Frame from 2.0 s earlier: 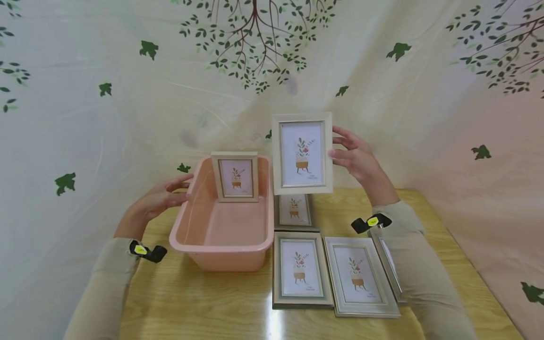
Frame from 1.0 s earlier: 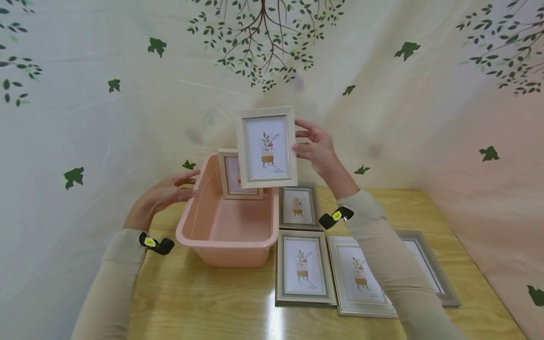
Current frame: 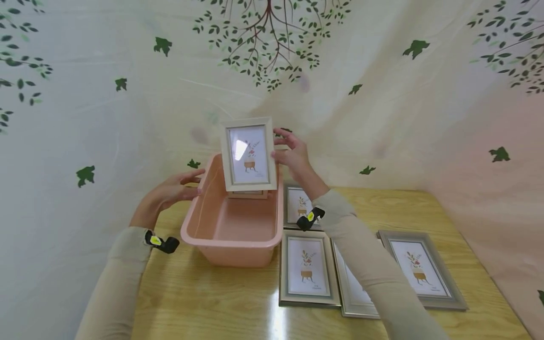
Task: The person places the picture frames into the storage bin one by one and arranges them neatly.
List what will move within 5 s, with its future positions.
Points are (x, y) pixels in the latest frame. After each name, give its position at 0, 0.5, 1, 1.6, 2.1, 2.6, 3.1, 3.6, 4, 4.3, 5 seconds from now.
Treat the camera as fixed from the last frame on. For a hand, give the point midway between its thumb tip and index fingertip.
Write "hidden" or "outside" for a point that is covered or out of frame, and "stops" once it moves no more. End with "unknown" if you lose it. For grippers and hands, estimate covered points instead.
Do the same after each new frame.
cream picture frame: (249, 155) (241, 165) (239, 168) (243, 170) (242, 175) (243, 180) stops
right hand: (273, 142) (262, 148) (260, 151) (260, 156) (257, 160) (256, 162) (255, 156) (256, 157) (259, 160) (260, 160) (264, 159)

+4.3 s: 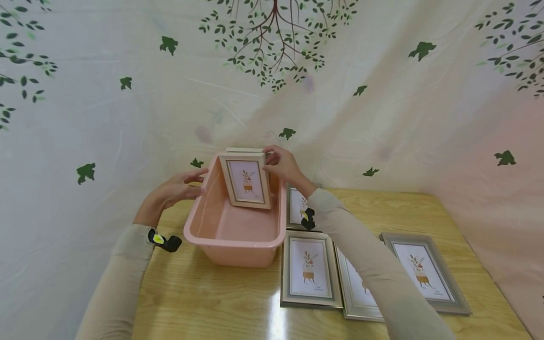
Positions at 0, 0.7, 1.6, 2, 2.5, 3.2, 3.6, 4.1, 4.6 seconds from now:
right hand: (263, 160) (268, 160) (266, 160) (266, 160) (267, 160) (273, 159) (288, 158) (314, 168) (328, 185)

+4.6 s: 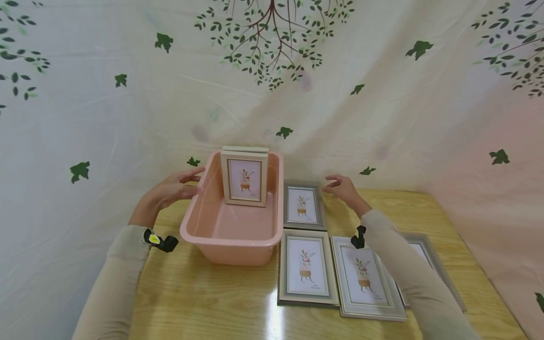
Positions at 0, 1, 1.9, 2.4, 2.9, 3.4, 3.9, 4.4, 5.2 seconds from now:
right hand: (325, 184) (321, 197) (320, 198) (320, 198) (321, 197) (321, 194) (324, 193) (323, 192) (324, 184)

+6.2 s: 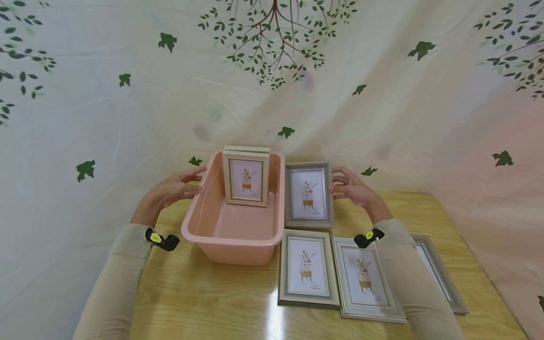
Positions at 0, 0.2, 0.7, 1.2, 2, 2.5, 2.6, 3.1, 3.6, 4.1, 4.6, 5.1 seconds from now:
silver-gray picture frame: (308, 194) (312, 193) (325, 181) (327, 169) (317, 154) (302, 144) (297, 143) (273, 142) (259, 144) (251, 153) (248, 160) (249, 167)
right hand: (330, 180) (334, 179) (350, 169) (355, 156) (348, 140) (337, 130) (331, 130) (305, 132) (291, 136) (277, 144) (273, 150) (272, 158)

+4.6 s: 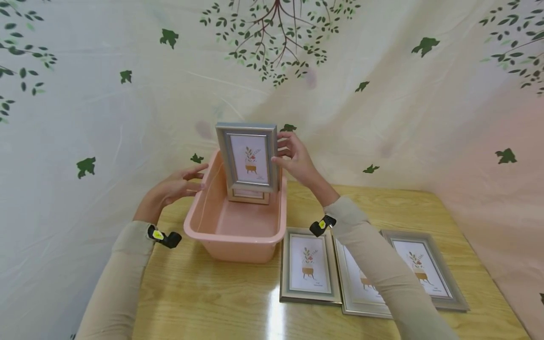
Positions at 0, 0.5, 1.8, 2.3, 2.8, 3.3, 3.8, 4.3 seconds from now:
silver-gray picture frame: (250, 158) (251, 165) (242, 178) (243, 179) (243, 181) (242, 180) (240, 179) (241, 185)
right hand: (275, 147) (274, 156) (260, 167) (256, 161) (261, 162) stops

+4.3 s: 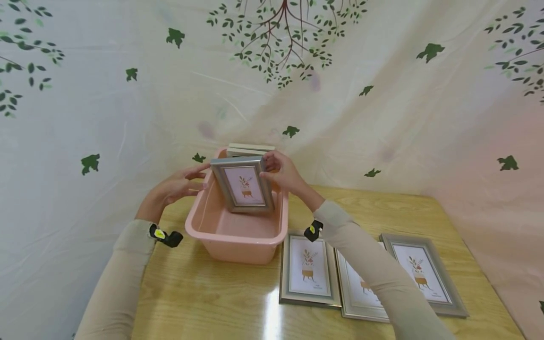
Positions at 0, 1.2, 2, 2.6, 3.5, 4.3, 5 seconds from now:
right hand: (262, 167) (269, 166) (269, 164) (270, 162) (271, 161) (274, 161) (294, 166)

